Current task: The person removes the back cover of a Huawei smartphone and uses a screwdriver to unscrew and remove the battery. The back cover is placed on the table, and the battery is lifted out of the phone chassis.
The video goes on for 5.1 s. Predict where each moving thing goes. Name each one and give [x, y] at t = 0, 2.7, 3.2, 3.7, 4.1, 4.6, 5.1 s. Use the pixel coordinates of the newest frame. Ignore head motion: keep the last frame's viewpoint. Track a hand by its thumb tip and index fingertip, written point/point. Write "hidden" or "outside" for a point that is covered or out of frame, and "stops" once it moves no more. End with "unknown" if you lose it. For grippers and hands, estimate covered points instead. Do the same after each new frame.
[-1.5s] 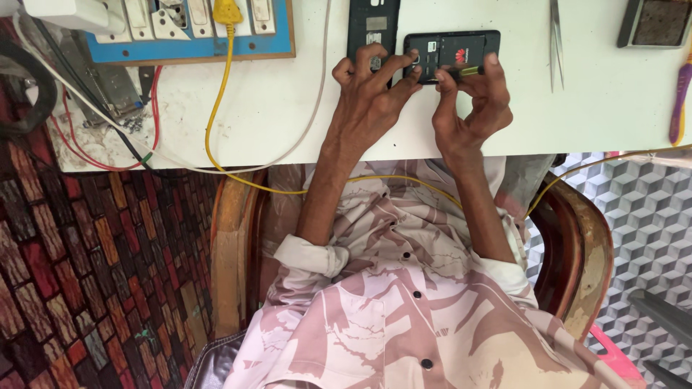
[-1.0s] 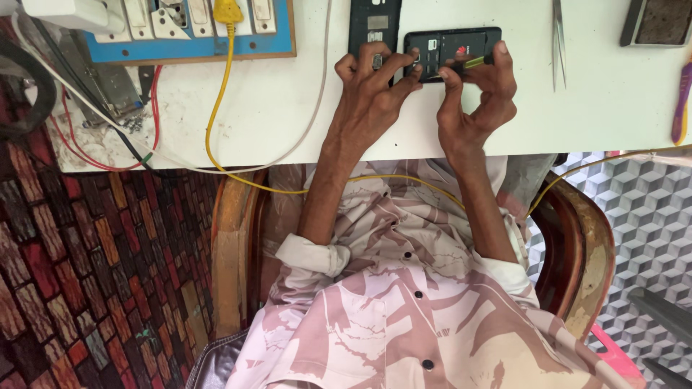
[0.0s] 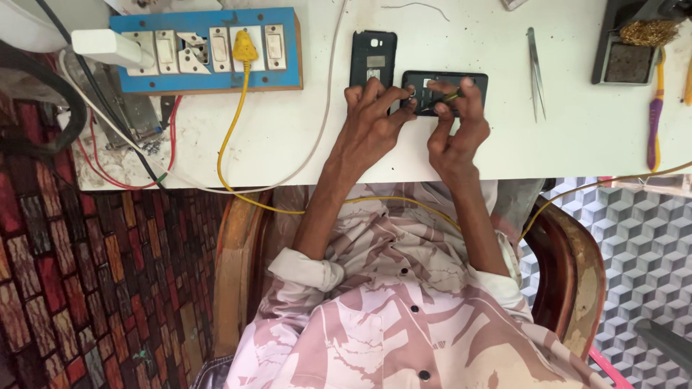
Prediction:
green and black screwdriver: [446, 99] hidden hidden hidden [487, 138] [505, 113] [499, 89]
left hand: [408, 117]/[414, 110] [418, 120]/[418, 82] stops

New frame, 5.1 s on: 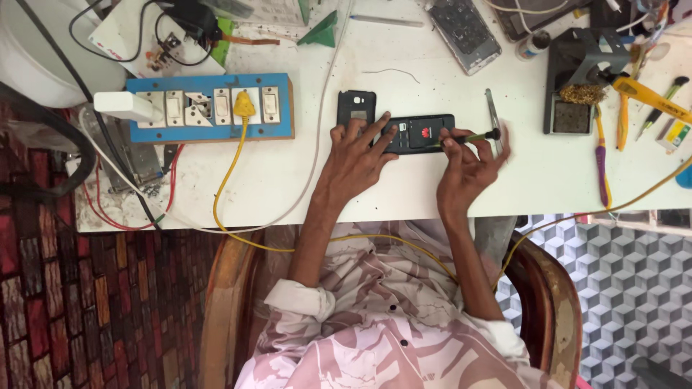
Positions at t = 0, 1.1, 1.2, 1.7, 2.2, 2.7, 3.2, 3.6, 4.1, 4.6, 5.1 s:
green and black screwdriver: [467, 138] [446, 140] [447, 139] [449, 140] [452, 135] [453, 136] [451, 135] [454, 134] [450, 130] [451, 132] [442, 134]
right hand: [455, 141]/[511, 126] [427, 143]/[475, 125] [431, 141]/[479, 123] [434, 141]/[480, 125] [436, 133]/[484, 120] [438, 135]/[485, 121] [440, 133]/[487, 119] [441, 133]/[490, 119] [435, 133]/[480, 114] [437, 133]/[482, 116] [429, 135]/[472, 116]

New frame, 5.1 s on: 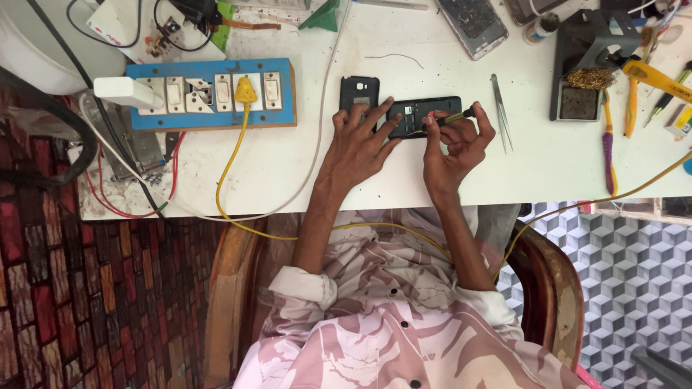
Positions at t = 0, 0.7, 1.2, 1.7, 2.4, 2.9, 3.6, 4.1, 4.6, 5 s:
green and black screwdriver: [446, 121] [437, 124] [434, 127] [423, 127] [424, 128] [431, 125] stops
right hand: [433, 122]/[477, 102] [423, 123]/[455, 111] [430, 127]/[449, 114] [414, 126]/[437, 113] [426, 128]/[437, 114] [430, 127]/[447, 113] [428, 127]/[451, 109] [424, 125]/[448, 111] [426, 125]/[457, 104] [416, 120]/[453, 104]

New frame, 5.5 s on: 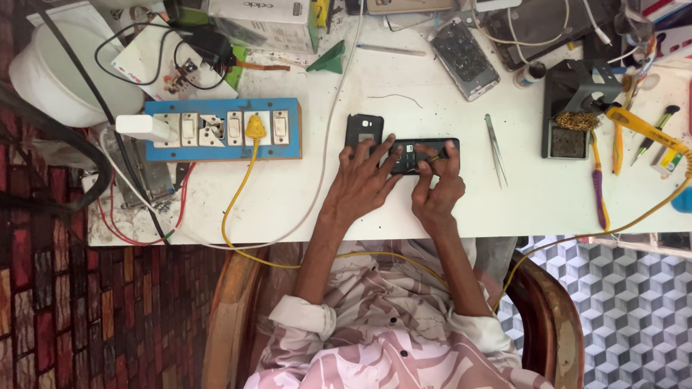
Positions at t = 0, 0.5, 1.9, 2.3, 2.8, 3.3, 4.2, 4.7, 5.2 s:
green and black screwdriver: [431, 159] [425, 165] [429, 162] [429, 162] [429, 164] [418, 166] [422, 163] [435, 158] [420, 165]
right hand: [427, 162]/[451, 142] [418, 162]/[442, 149] [426, 161]/[445, 150] [426, 162]/[442, 148] [421, 161]/[442, 148] [419, 164]/[429, 153] [423, 166]/[434, 152] [431, 160]/[454, 144] [412, 167]/[431, 153]

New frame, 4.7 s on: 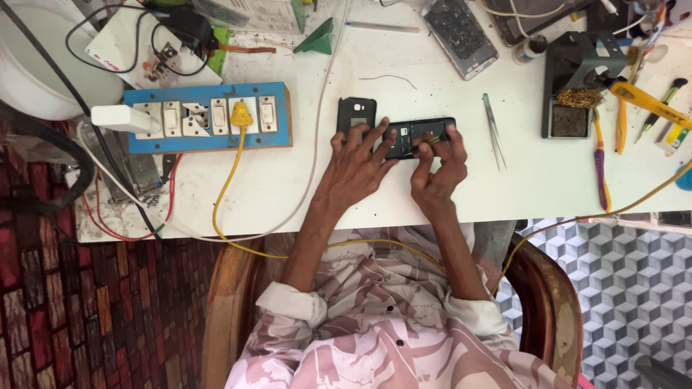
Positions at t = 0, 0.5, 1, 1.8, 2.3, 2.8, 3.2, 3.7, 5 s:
green and black screwdriver: [431, 142] [415, 149] [428, 144] [461, 134] [454, 135] [460, 132] [461, 127] stops
left hand: [394, 165]/[392, 132] [396, 164]/[392, 133] [396, 164]/[392, 133] [393, 162]/[394, 147] [410, 154]/[409, 129] [361, 135]/[368, 131] [367, 140]/[378, 132] [361, 131]/[368, 131] [335, 143]/[326, 107]
right hand: [427, 144]/[450, 126] [407, 152]/[427, 136] [424, 144]/[446, 126] [463, 133]/[502, 118] [462, 131]/[502, 116] [472, 128]/[507, 113] [470, 123]/[504, 111] [472, 124]/[506, 113] [469, 122]/[501, 107]

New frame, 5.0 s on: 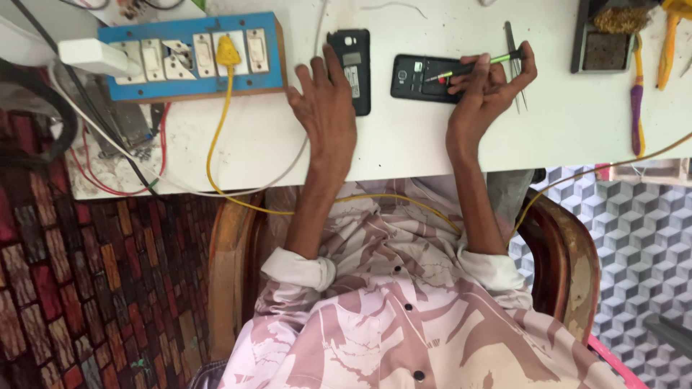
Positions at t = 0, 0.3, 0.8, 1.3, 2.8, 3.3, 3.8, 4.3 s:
black Huawei smartphone: [434, 80] [430, 81] [429, 80] [414, 79] [413, 86] stops
green and black screwdriver: [476, 66] [469, 64] [504, 83] [490, 83] [476, 90] [460, 94] stops
left hand: [336, 90]/[324, 46] [346, 97]/[330, 51] [408, 104]/[411, 50] [378, 90]/[359, 45] [385, 116]/[395, 104] [382, 118]/[395, 102] [384, 117]/[395, 101] [379, 120]/[394, 100]
right hand: [486, 60]/[525, 41] [482, 55]/[519, 34] [508, 77]/[558, 67] [496, 76]/[542, 62] [476, 83]/[525, 71] [454, 90]/[500, 70] [453, 91]/[496, 71] [450, 93]/[490, 72]

